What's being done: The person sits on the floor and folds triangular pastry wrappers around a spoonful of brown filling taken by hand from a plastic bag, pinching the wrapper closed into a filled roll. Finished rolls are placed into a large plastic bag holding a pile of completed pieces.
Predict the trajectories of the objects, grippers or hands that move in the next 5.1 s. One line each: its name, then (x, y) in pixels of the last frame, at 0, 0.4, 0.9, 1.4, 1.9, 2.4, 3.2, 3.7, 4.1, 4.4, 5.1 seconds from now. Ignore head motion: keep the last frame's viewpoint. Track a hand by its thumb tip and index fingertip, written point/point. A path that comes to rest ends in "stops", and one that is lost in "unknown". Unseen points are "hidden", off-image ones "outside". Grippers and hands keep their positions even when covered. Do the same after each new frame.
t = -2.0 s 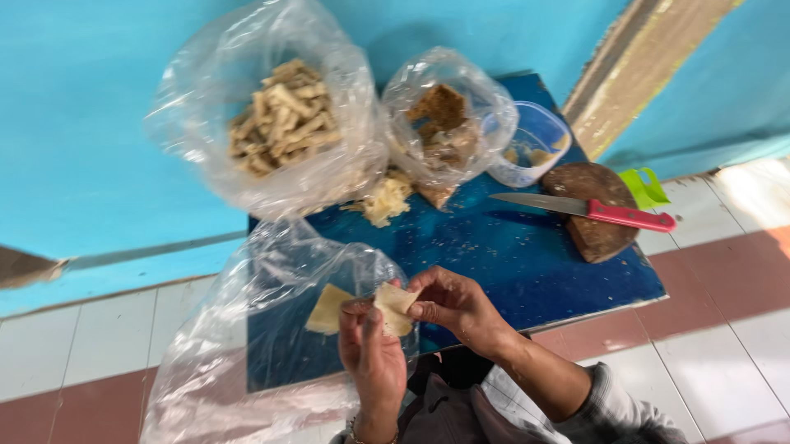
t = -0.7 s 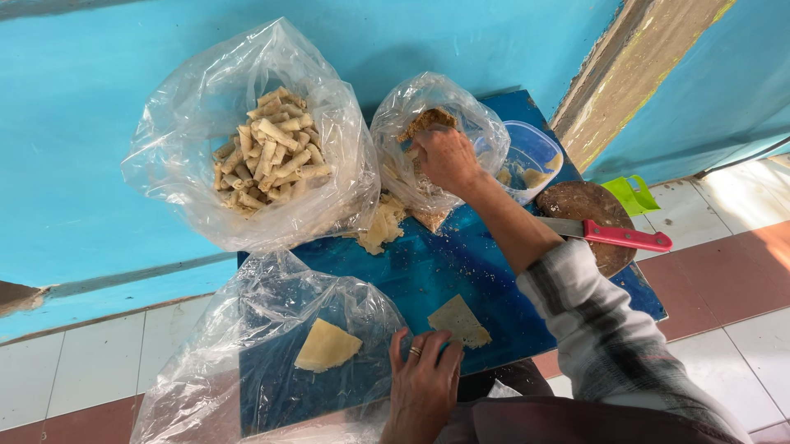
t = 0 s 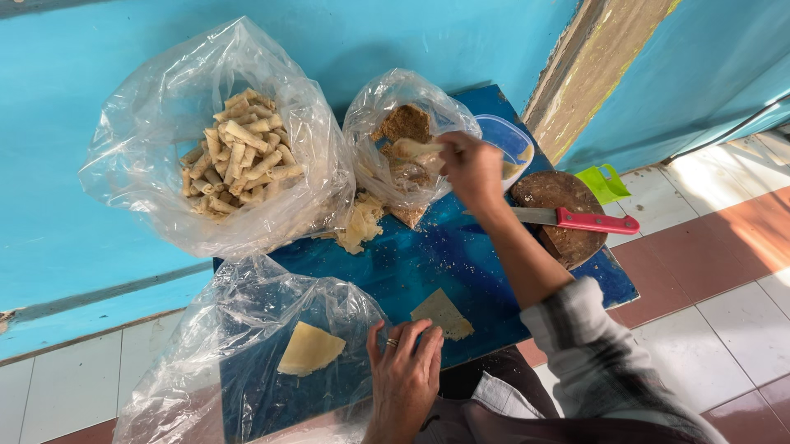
small pale plastic spoon: (418, 149) (400, 152) (416, 147) (414, 149) (455, 246) (460, 299) (462, 326) (466, 226) (395, 156) stops
left hand: (439, 343)/(437, 332) (433, 348)/(431, 335) (439, 346)/(437, 335) (438, 345)/(437, 334) (416, 336)/(412, 321) (426, 335)/(416, 324) (422, 332)/(417, 313) (406, 323)/(407, 313) (409, 321)/(408, 312) (408, 322)/(410, 314) (405, 324)/(409, 319)
right hand: (448, 147)/(442, 141) (425, 145)/(417, 140) (439, 145)/(435, 138) (450, 146)/(443, 140) (506, 238)/(494, 236) (506, 298)/(495, 291) (495, 346)/(490, 335) (519, 240)/(515, 230) (423, 168)/(413, 153) (490, 205)/(488, 189) (489, 202)/(490, 181)

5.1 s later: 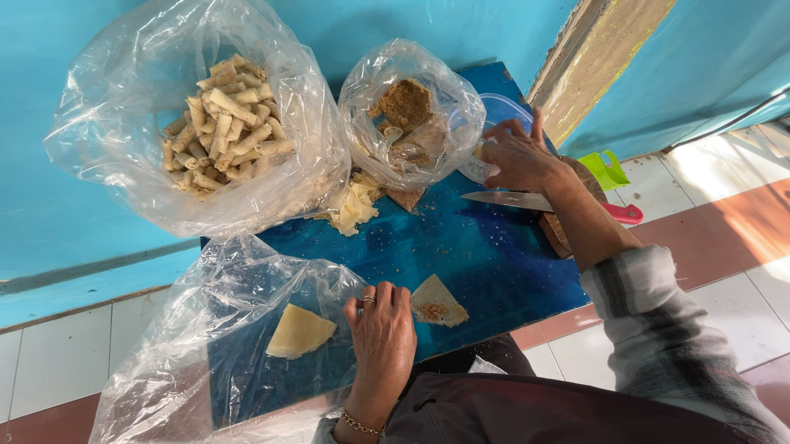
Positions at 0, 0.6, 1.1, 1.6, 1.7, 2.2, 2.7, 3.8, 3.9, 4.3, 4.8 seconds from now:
triangular pastry wrapper: (437, 303) (437, 303) (437, 303) (434, 302) (434, 302) (431, 299) (435, 294) (434, 289) stops
left hand: (399, 309)/(403, 304) (407, 301)/(404, 300) (407, 302)/(404, 302) (410, 302)/(401, 296) (408, 301)/(404, 305) (408, 306)/(411, 289) (425, 313)/(427, 292) (425, 295)/(422, 295) (426, 307)/(428, 295) (419, 297)/(421, 289) (426, 302)/(429, 291)
right hand: (488, 186)/(490, 164) (467, 291)/(433, 282) (467, 292)/(437, 277) (461, 321)/(468, 305) (458, 318)/(468, 309) (443, 317)/(454, 299) (440, 334)/(437, 309) (438, 312)/(436, 299) (438, 303)/(439, 294) (440, 309)/(441, 297) (439, 293)/(442, 288)

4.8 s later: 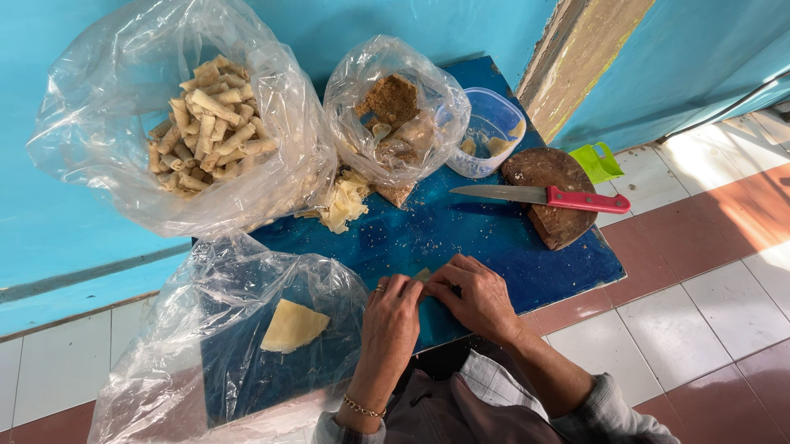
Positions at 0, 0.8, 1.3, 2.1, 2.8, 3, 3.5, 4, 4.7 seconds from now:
triangular pastry wrapper: (422, 280) (423, 278) (422, 279) (404, 320) (408, 321) (403, 317) (394, 324) (408, 335) (378, 326)
left hand: (418, 297)/(420, 286) (411, 289)/(411, 274) (420, 277)/(415, 277) (410, 332)/(406, 318) (405, 329)/(404, 320) (401, 323)/(399, 314) (403, 327)/(393, 311) (411, 344)/(396, 329) (377, 334)/(373, 317)
right hand: (430, 287)/(433, 282) (437, 292)/(429, 280) (432, 288)/(429, 267) (417, 328)/(416, 318) (421, 312)/(415, 313) (425, 314)/(409, 309) (414, 336)/(404, 317) (426, 338)/(424, 343) (450, 155)/(439, 136)

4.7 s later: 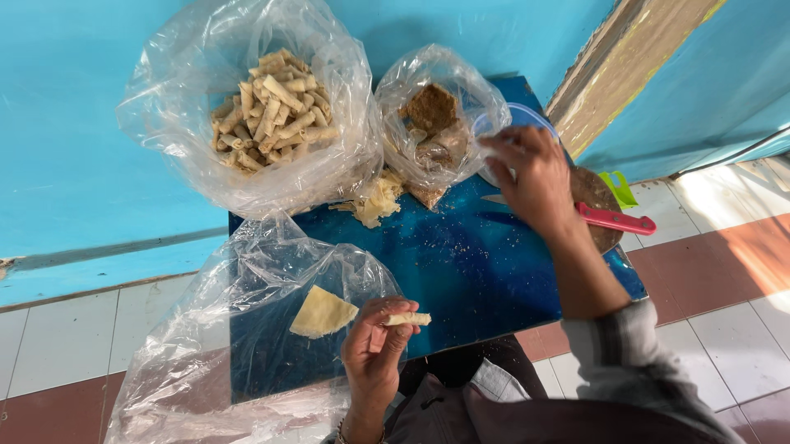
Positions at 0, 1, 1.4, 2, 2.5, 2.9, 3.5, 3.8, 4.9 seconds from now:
triangular pastry wrapper: (407, 319) (408, 312) (409, 312) (399, 317) (369, 326) (333, 311) hidden hidden hidden
stack of yellow pastry wrappers: (322, 313) (322, 313) (322, 313) (322, 313) (322, 313) (322, 313) (322, 313) (315, 315) (358, 337)
left hand: (407, 326)/(404, 309) (410, 320)/(400, 302) (409, 320)/(397, 300) (405, 326)/(394, 308) (372, 324)/(350, 311) (348, 309)/(317, 294) (287, 339)/(275, 322) (299, 338)/(294, 324) (357, 355)/(360, 346)
right hand: (490, 161)/(482, 142) (512, 172)/(515, 152) (436, 317)/(417, 306) (428, 324)/(418, 310) (381, 338)/(381, 303) (354, 320)/(366, 302) (305, 86)/(280, 68) (331, 326)/(318, 310) (380, 364)/(375, 339)

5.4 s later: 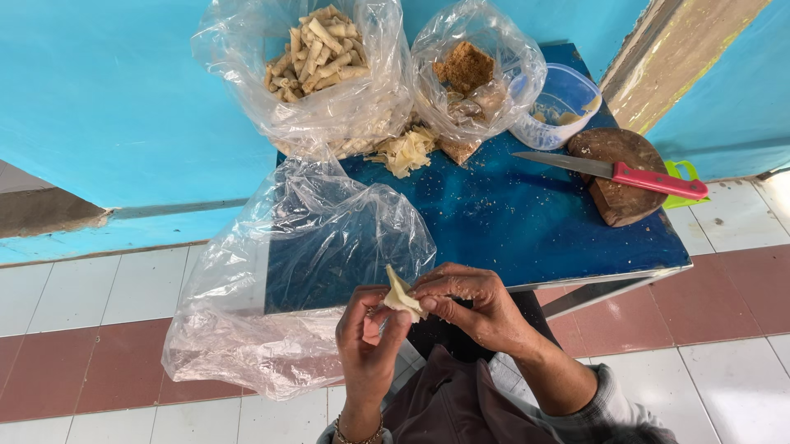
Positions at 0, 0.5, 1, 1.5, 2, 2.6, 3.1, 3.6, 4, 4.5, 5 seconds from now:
stack of yellow pastry wrappers: (401, 297) (409, 303) (409, 305) (388, 252) (375, 263) (374, 270) stops
triangular pastry wrapper: hidden hidden (430, 285) (523, 193) (480, 236) (482, 246) stops
left hand: (404, 311)/(397, 297) (406, 308)/(407, 304) (397, 308)/(395, 303) (372, 248)/(370, 255) (353, 268)/(331, 260) (459, 275)/(462, 255) (454, 286)/(457, 267) (457, 283)/(459, 265) (462, 273)/(459, 257) stops
right hand: (426, 305)/(415, 297) (435, 314)/(422, 303) (448, 280)/(442, 282) (529, 193)/(528, 187) (490, 271)/(478, 241) (558, 95)/(544, 75) (537, 161)/(532, 147) (559, 145)/(547, 139) (518, 213)/(488, 202) (504, 248)/(476, 221) (526, 208)/(503, 197)

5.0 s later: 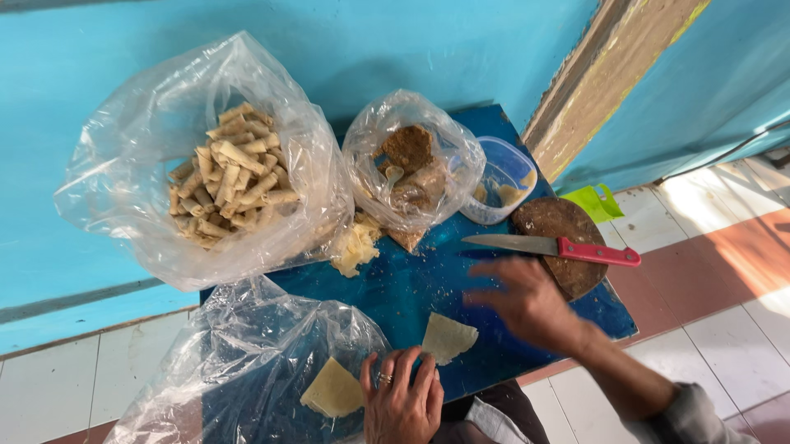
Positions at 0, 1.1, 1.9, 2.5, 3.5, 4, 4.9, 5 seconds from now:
small pale plastic spoon: (394, 175) hidden (395, 167) (406, 167) (403, 168) (402, 168) (409, 172) (417, 197)
right hand: (487, 300)/(463, 292) (397, 174)/(397, 160) (416, 166)/(414, 168) (425, 169)/(425, 167) (399, 171)/(397, 174) (420, 165)/(419, 166) (429, 170)/(423, 168) (441, 197)/(437, 193)

